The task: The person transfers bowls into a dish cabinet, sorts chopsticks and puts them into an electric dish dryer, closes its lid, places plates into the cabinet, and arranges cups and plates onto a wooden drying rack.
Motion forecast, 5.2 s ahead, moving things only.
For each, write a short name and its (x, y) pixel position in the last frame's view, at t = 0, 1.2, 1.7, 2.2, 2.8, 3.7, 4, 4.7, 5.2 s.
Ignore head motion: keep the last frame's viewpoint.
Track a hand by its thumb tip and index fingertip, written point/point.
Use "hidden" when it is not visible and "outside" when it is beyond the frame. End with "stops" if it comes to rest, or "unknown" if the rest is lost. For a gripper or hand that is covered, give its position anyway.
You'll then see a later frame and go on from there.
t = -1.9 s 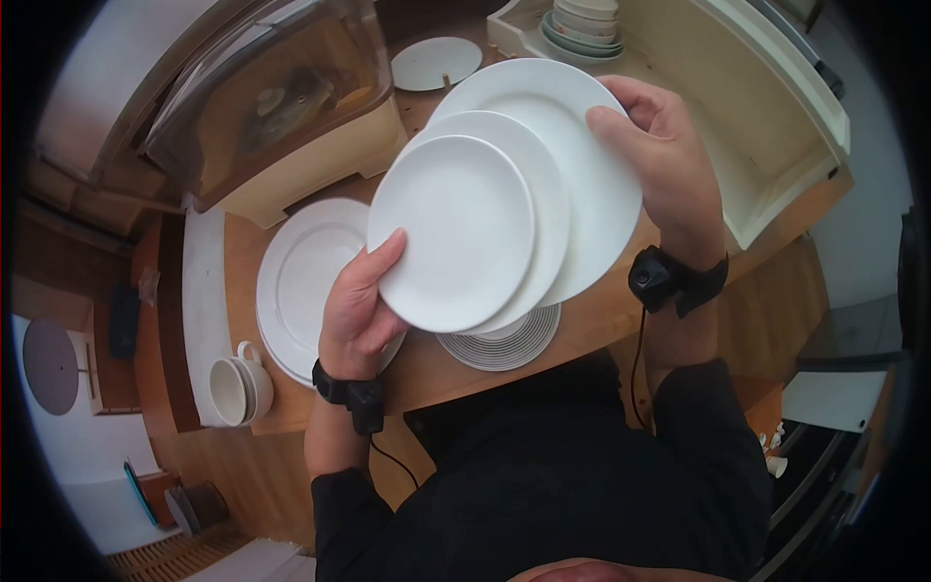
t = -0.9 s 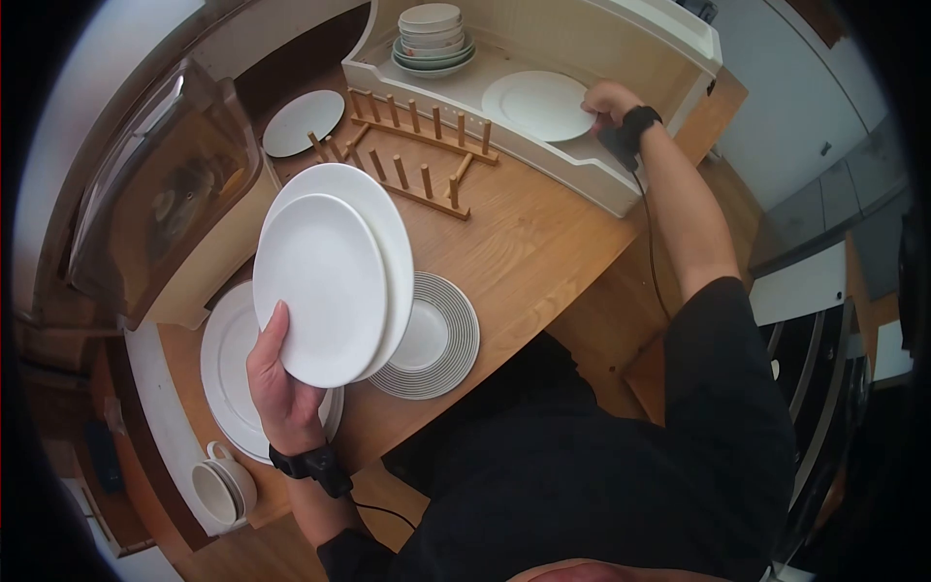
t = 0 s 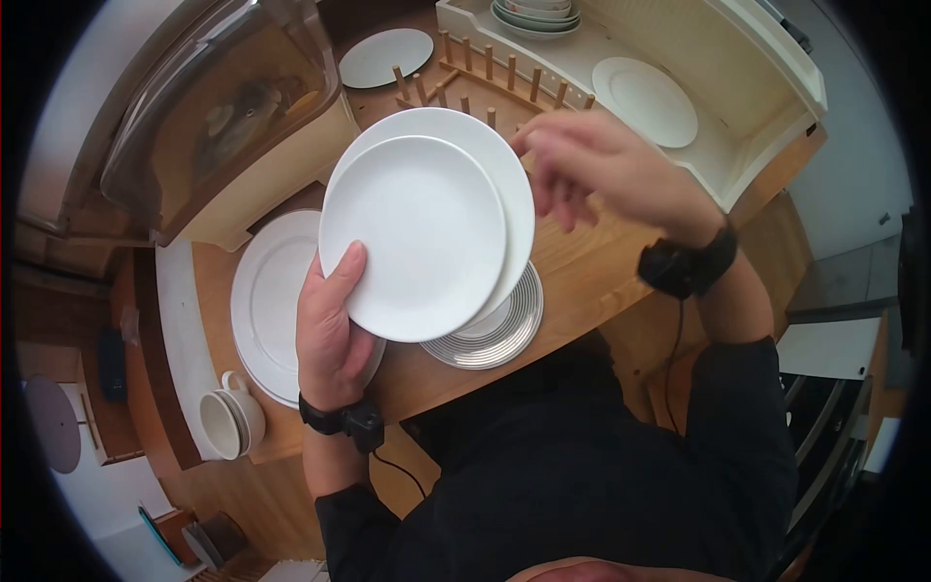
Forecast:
medium plain white plate: (444, 211) (649, 88) (645, 98) stops
small plain white plate: (413, 237) (393, 238) (390, 239) (426, 269) (662, 72) (650, 95) stops
left hand: (353, 243)/(372, 212) (335, 249)/(364, 216) (335, 250)/(367, 217) (371, 260)/(389, 225) (369, 275)/(431, 233) (378, 279)/(435, 238) (376, 278)/(434, 237) (382, 277)/(434, 244) (361, 309)/(360, 278)
right hand: (535, 142)/(524, 172) (691, 102)/(684, 104) (689, 124)/(688, 130) (541, 204)/(523, 202) (697, 74)/(691, 74) (691, 105)/(692, 115) (677, 113)/(686, 122) (675, 100)/(689, 112) (503, 214)/(520, 212)

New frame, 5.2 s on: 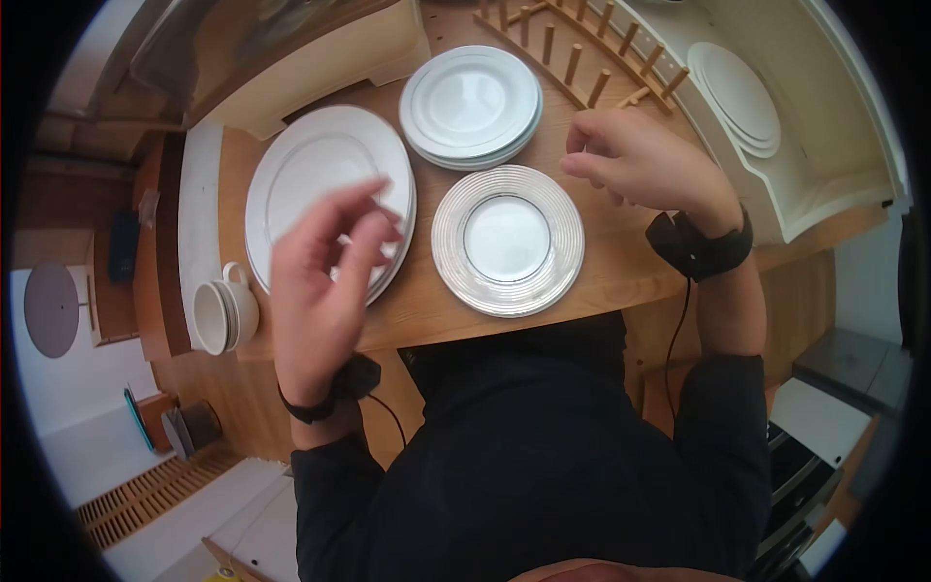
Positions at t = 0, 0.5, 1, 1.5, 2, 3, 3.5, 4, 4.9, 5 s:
cream saucer: hidden hidden (602, 247) (530, 162) (512, 174) (774, 92) (758, 97) (756, 106) stops
saucer with striped rim: (508, 240) (506, 257) (522, 265) (501, 270) (506, 276) (507, 305) (506, 308) (504, 303) (768, 89) (760, 92)
left hand: (379, 221)/(387, 186) (458, 281)/(441, 270) (474, 281)/(469, 247) (451, 287)/(449, 233) (459, 298)/(459, 245) (456, 324)/(469, 262) (458, 325)/(470, 262) (456, 321)/(469, 259) (472, 287)/(502, 264) (467, 281)/(497, 262)
right hand: (566, 158)/(585, 161) (542, 217)/(550, 204) (539, 206)/(544, 202) (564, 167)/(521, 146) (558, 170)/(526, 171) (799, 116)/(786, 106) (780, 116)/(775, 117) (793, 121)/(789, 132) (793, 99)/(789, 108) (785, 103)/(782, 111)

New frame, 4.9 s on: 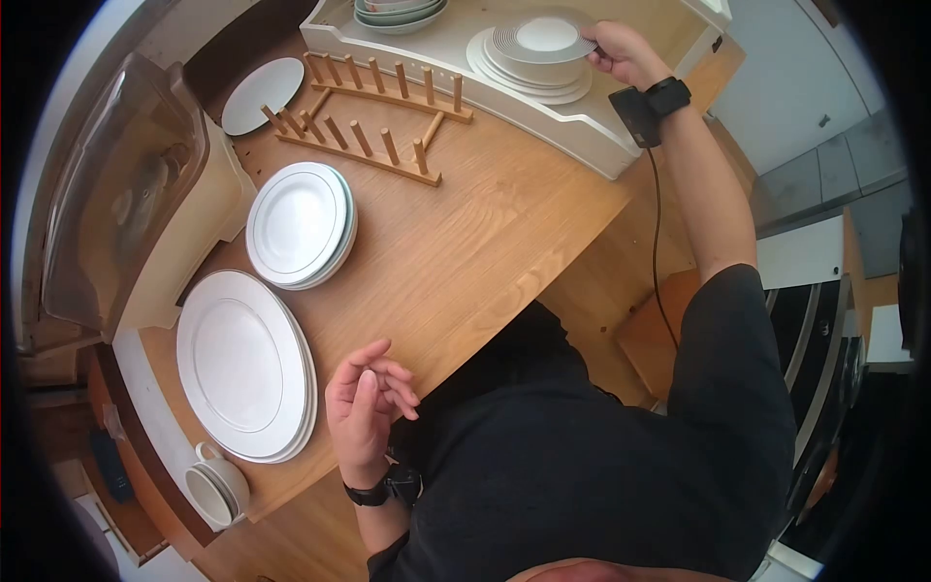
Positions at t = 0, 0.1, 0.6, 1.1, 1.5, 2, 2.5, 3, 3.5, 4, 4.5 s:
saucer with striped rim: (545, 35) (541, 43) (534, 54) stops
small white plate with thin rim lines: (297, 221) (297, 221) (297, 221) (297, 221) (297, 221) (296, 221) (321, 212) (409, 61) (543, 23) (520, 76) (399, 262)
light teal saucer: hidden hidden hidden hidden hidden (339, 190) (339, 190) (339, 190) (300, 221) (260, 222) (308, 300)
right hand: (577, 25)/(577, 36) (572, 34)/(573, 43) (564, 55)/(579, 67) (570, 57)/(579, 62) (557, 35)/(571, 47) (320, 205)/(350, 179) (330, 180)/(344, 172) (471, 36)/(457, 39) (598, 23)/(595, 28) (575, 65)/(567, 70) (442, 215)/(436, 218)

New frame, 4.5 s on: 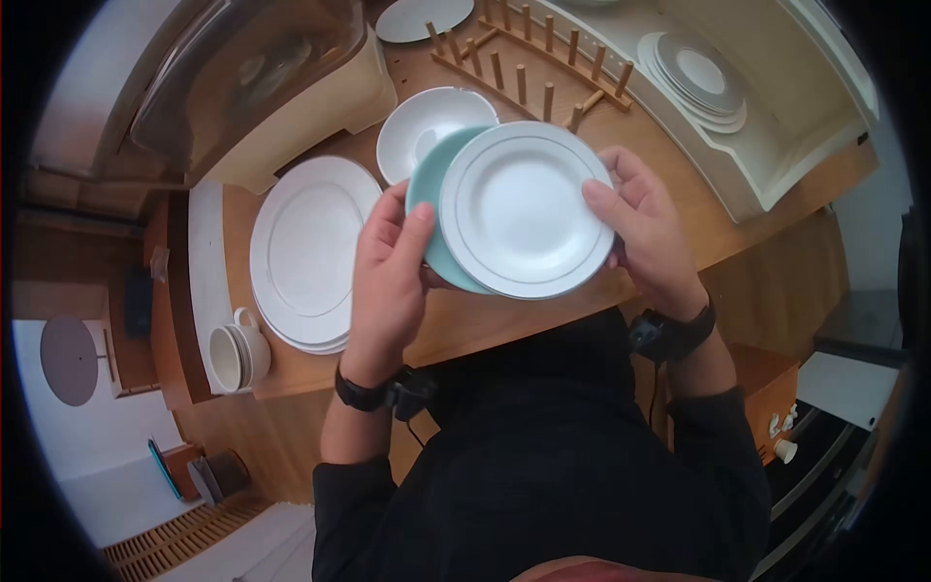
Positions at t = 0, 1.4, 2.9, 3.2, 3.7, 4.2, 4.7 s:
small white plate with thin rim lines: (527, 210) (493, 294) (560, 276) (705, 46) (709, 64) stops
light teal saucer: (436, 204) (710, 61) (698, 79) stops
left hand: (420, 200)/(432, 178) (459, 304)/(456, 242) (509, 301)/(493, 224) (482, 300)/(501, 261) (471, 300)/(490, 272) (469, 298)/(490, 270) (480, 301)/(499, 272)
right hand: (590, 181)/(581, 182) (757, 76)/(749, 82) (607, 237)/(590, 201) (737, 48)/(731, 51) (741, 84)/(747, 93) (739, 77)/(742, 89) (496, 167)/(508, 170)

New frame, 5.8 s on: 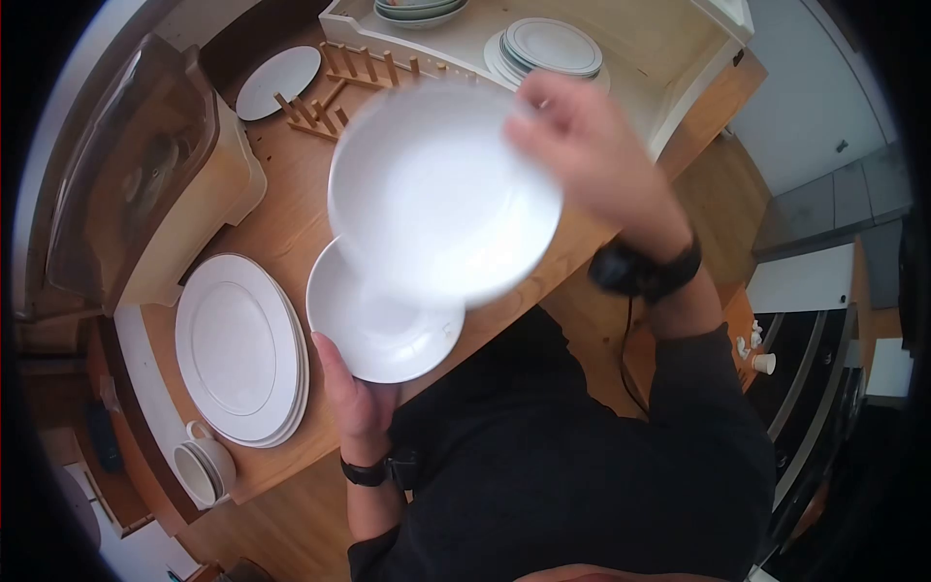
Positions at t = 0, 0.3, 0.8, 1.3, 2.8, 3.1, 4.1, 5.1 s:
shallow white bowl: (445, 192) (554, 17) (552, 33) (543, 33) hidden hidden hidden hidden
shallow white bowl: (384, 313) (392, 306) (402, 269) (415, 220) (558, 29) stops
white cup with handle: (220, 460) (220, 460) (220, 460) (220, 460) (220, 460) (212, 453) (379, 337) (544, 194)
cream handleless cup: (198, 471) (198, 471) (198, 471) (198, 471) (198, 471) (196, 472) (348, 344) (350, 260)
right hand: (512, 128)/(518, 120) (594, 25)/(595, 32) (586, 41)/(596, 53) (477, 168)/(468, 149) (334, 273)/(345, 269) (337, 275)/(345, 270) (388, 296)/(399, 306) (597, 196)/(589, 220)

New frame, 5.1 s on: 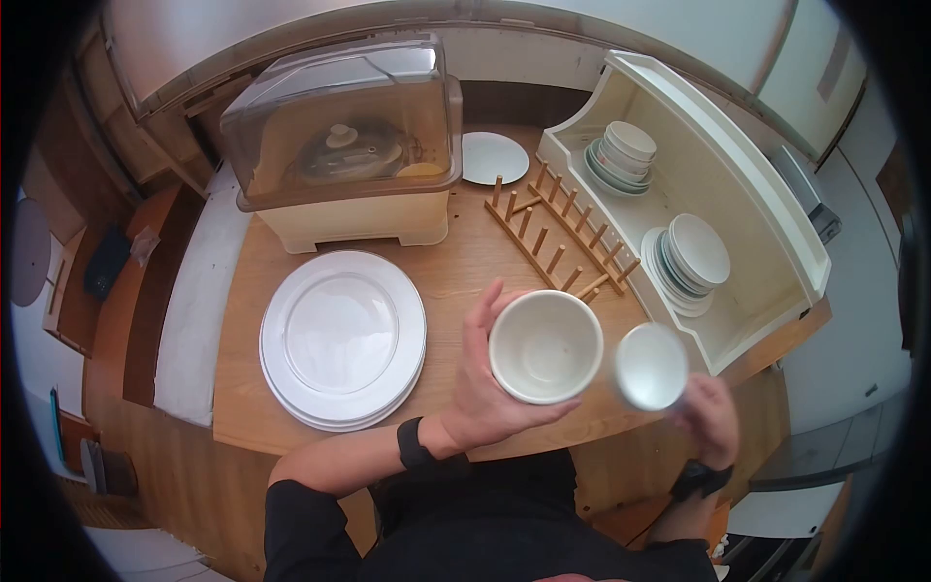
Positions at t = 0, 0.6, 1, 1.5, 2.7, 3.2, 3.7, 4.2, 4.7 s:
white cup with handle: (650, 367) (500, 130) (485, 149) stops
cream handleless cup: (545, 346) (546, 358) (547, 358) (541, 354) (491, 117) (482, 137) (490, 138) stops
left hand: (575, 404)/(514, 287) (564, 393)/(514, 308) (567, 395)/(521, 309) (562, 392)/(511, 309) (565, 393)/(541, 327) (564, 391)/(544, 326) (562, 389)/(544, 325) (516, 437)/(513, 413) (291, 326)/(274, 335)
right hand: (683, 381)/(670, 395) (524, 135)/(519, 143) (507, 153)/(503, 156) (540, 170)/(544, 173) (489, 132)/(489, 95) (477, 152)/(474, 117) (477, 124)/(497, 88) (469, 329)/(476, 338) (474, 319)/(479, 328)

